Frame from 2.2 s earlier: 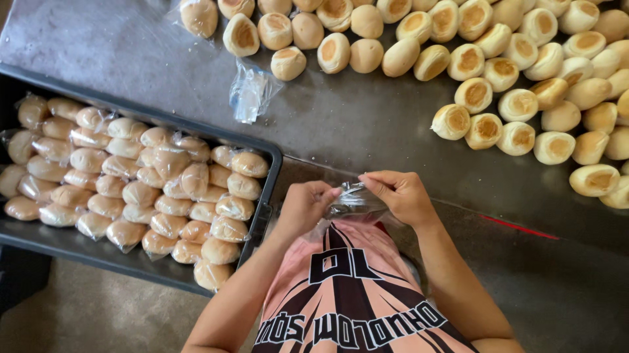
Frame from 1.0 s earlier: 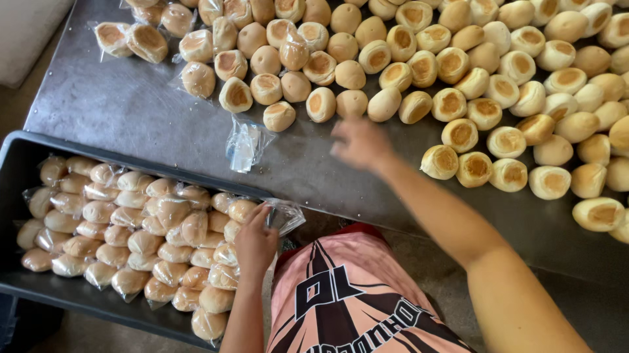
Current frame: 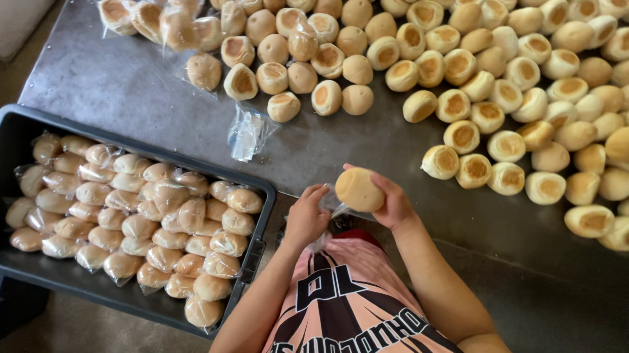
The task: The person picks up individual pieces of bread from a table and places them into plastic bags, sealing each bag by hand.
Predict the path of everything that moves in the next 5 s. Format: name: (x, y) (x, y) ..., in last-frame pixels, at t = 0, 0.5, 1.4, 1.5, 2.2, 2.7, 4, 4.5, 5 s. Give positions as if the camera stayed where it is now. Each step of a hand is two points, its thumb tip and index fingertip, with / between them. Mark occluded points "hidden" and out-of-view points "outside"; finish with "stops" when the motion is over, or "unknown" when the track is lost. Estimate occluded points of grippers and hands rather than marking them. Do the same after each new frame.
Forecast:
oval golden bread roll: (360, 189) (356, 203) (350, 252) (339, 217) (351, 231) (325, 246) (193, 218) (198, 217) (198, 217)
clear plastic bag: (336, 208) (352, 205) (347, 242) (339, 213) (351, 232) (325, 242) (193, 218) (198, 217) (198, 217)
clear plastic bag: hidden hidden hidden hidden hidden hidden hidden (314, 239) (342, 238)
bunch of clear plastic bags: (318, 239) (292, 212) (286, 255) (266, 214) (319, 259) (291, 260) (258, 287) (315, 261) (287, 268)
left hand: (322, 211)/(327, 186) (343, 210)/(352, 174) (327, 238)/(332, 231) (329, 212)/(322, 211) (321, 217)/(324, 223) (330, 227)/(335, 216) (230, 250)/(229, 263) (317, 220)/(309, 200) (311, 228)/(317, 222)
right hand: (377, 171)/(351, 167) (358, 182)/(358, 183) (345, 215)/(346, 210) (347, 203)/(346, 201) (358, 214)/(350, 216) (327, 226)/(328, 223) (246, 232)/(240, 230) (326, 223)/(326, 228) (363, 224)/(358, 218)

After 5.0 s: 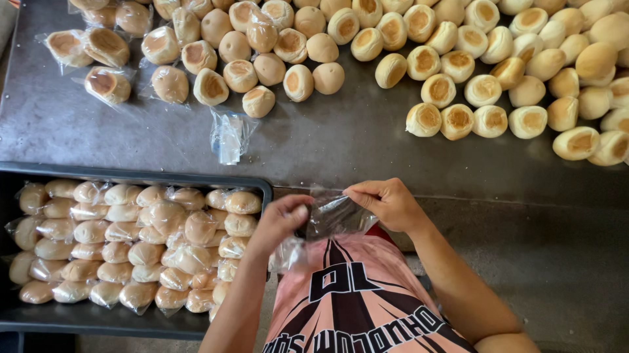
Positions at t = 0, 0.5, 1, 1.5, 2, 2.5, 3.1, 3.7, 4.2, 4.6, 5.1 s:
bread roll with toasted spot: (298, 82) (298, 82) (298, 82) (288, 85) (294, 87) (340, 155) (330, 196) (316, 182) (326, 188) (334, 207) (341, 214)
clear plastic bag: (336, 214) (337, 204) (299, 198) (272, 205) (290, 204) (320, 196) (330, 192) (316, 176) (325, 187) (334, 202) (342, 211)
bunch of clear plastic bags: (289, 255) (303, 260) (295, 222) (286, 228) (278, 235) (271, 240) (280, 227) (287, 221) (253, 228) (268, 227) (305, 254)
left hand: (304, 212)/(310, 205) (316, 208)/(315, 223) (280, 196)/(275, 203) (255, 235)/(246, 214) (271, 234)/(263, 212) (299, 212)/(301, 188) (319, 204)/(312, 177) (325, 206)/(321, 174) (310, 198)/(297, 189) (313, 202)/(311, 200) (319, 203)/(323, 206)
right hand: (352, 195)/(346, 190) (347, 173)/(350, 158) (308, 199)/(305, 190) (280, 81)/(287, 55) (309, 72)/(299, 66) (361, 130)/(335, 137) (323, 174)/(328, 176) (331, 170)/(334, 168) (339, 197)/(339, 187) (335, 181)/(331, 176) (345, 184)/(339, 185)

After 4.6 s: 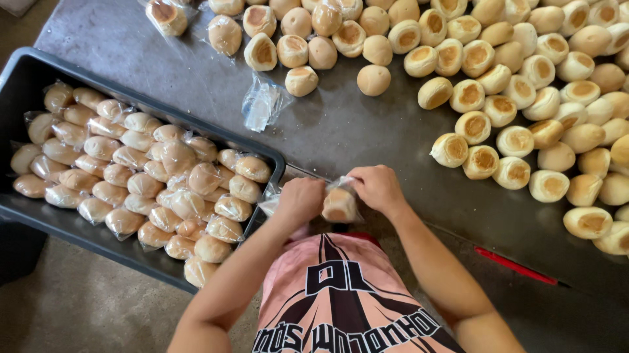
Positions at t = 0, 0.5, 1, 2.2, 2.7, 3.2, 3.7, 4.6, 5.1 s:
bread roll with toasted spot: (339, 205) (345, 213) (338, 217) (304, 207) (152, 183) stops
round tan bread roll: (374, 79) (374, 79) (374, 79) (374, 79) (374, 79) (374, 79) (374, 79) (369, 76) (370, 119)
clear plastic bag: (339, 201) (345, 212) (339, 216) (305, 205) (152, 183) stops
clear plastic bag: hidden hidden hidden hidden (283, 208) (338, 200) (338, 186) (286, 165) (318, 180)
bunch of clear plastic bags: (272, 204) (302, 239) (307, 234) (266, 274) (293, 226) (281, 239) (309, 221) (281, 208) (269, 219)
left hand: (322, 194)/(321, 191) (330, 195)/(332, 200) (332, 191)/(328, 189) (283, 225)/(280, 221) (278, 189)/(262, 180) (317, 204)/(317, 201) (328, 186)/(322, 188) (269, 186)/(269, 164) (302, 192)/(310, 168)
right hand: (350, 180)/(348, 174) (360, 185)/(354, 185) (355, 194)/(353, 196) (288, 181)/(289, 187) (293, 189)/(293, 195) (340, 180)/(338, 174) (350, 173)/(354, 158) (360, 89)/(367, 55) (371, 105)/(377, 100)

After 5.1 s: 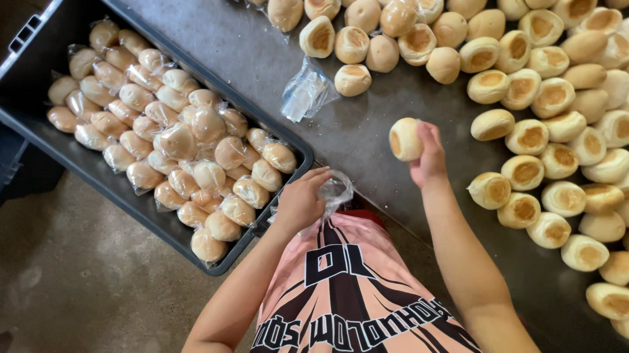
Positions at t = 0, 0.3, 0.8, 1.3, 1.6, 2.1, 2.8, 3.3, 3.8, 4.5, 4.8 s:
round tan bread roll: (407, 139) (365, 198) (353, 195) (348, 183) (355, 236) (351, 192) (347, 226) (333, 195) (339, 242) (241, 125) (241, 125)
clear plastic bag: (335, 189) (347, 199) (349, 186) (349, 184) (355, 228) (351, 197) (347, 223) (335, 199) (339, 238) (241, 125) (241, 125)
clear plastic bag: hidden hidden hidden hidden hidden hidden hidden hidden hidden (319, 212) (348, 213)
bunch of clear plastic bags: (276, 214) (330, 233) (305, 200) (275, 187) (298, 239) (301, 233) (304, 241) (281, 208) (304, 255) (319, 230) (286, 232)
left hand: (316, 196)/(331, 175) (347, 202)/(360, 172) (354, 214)/(371, 188) (337, 190)/(335, 166) (333, 230)/(348, 205) (342, 207)/(341, 206) (342, 207)/(341, 204) (340, 206)/(344, 200) (325, 214)/(324, 212) (321, 190)/(311, 166) (331, 203)/(331, 201)
right hand: (412, 128)/(420, 122) (378, 179)/(369, 177) (379, 180)/(372, 182) (355, 208)/(368, 206) (357, 216)/(363, 210) (368, 207)/(364, 206) (364, 219)/(362, 218) (345, 195)/(342, 198) (335, 204)/(330, 208) (330, 195)/(328, 199) (372, 197)/(368, 193)

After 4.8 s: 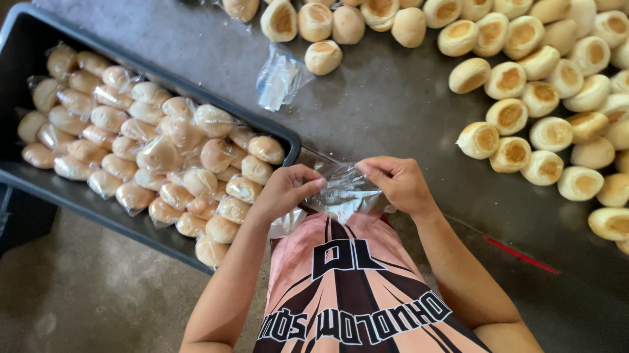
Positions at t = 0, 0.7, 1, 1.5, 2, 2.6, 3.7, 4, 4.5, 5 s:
round browned bread roll: (322, 57) (322, 57) (322, 57) (310, 68) (359, 121) (350, 163) (334, 137) (334, 181) (356, 197) (335, 152)
clear plastic bag: (344, 190) (322, 159) (314, 161) (276, 181) (320, 172) (350, 164) (337, 138) (334, 179) (354, 190) (337, 152)
bunch of clear plastic bags: (286, 223) (276, 228) (272, 231) (265, 235) (262, 215) (302, 183) (271, 193) (295, 223) (303, 226) (261, 199)
left hand: (324, 183)/(324, 182) (307, 164)/(294, 173) (303, 192)/(312, 186) (249, 209)/(242, 185) (301, 182)/(305, 156) (354, 181)/(364, 149) (336, 168)/(338, 158) (330, 188)/(342, 180) (336, 189)/(332, 184) (333, 169)/(325, 173)
right hand: (364, 169)/(359, 166) (347, 160)/(346, 162) (323, 147)/(313, 137) (305, 88)/(304, 63) (376, 92)/(341, 101) (371, 145)/(371, 157) (362, 160)/(361, 152) (370, 181)/(364, 179) (369, 177)/(368, 178) (359, 158)/(361, 154)

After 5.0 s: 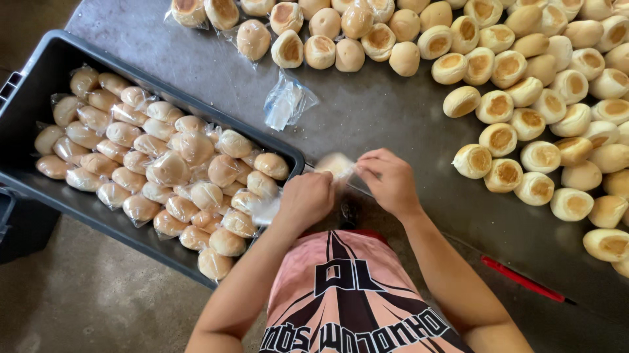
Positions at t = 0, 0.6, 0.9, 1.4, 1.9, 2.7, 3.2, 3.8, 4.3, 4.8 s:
round browned bread roll: (335, 168) (343, 163) (340, 222) (337, 206) (355, 219) (161, 58) stops
clear plastic bag: (337, 169) (343, 163) (339, 222) (337, 206) (353, 218) (161, 59) stops
clear plastic bag: hidden hidden hidden hidden hidden (307, 203) (357, 199) (379, 201) (368, 182) (335, 167)
bunch of clear plastic bags: (265, 210) (307, 237) (317, 244) (273, 223) (327, 245) (317, 226) (323, 230) (316, 237) (321, 228) hidden
left hand: (333, 182)/(326, 186) (334, 189)/(338, 197) (331, 186)/(328, 191) (335, 199)/(338, 178) (348, 206)/(340, 200) (303, 182)/(294, 169) (348, 191)/(348, 183) (349, 207)/(351, 190) (339, 187)/(336, 195) (314, 165)/(308, 172)
right hand: (358, 171)/(359, 167) (369, 188)/(364, 187) (364, 193)/(358, 196) (338, 189)/(340, 191) (338, 194)/(343, 199) (311, 186)/(315, 193) (372, 172)/(373, 175) (389, 177)/(386, 175) (381, 162)/(380, 157) (357, 174)/(356, 166)

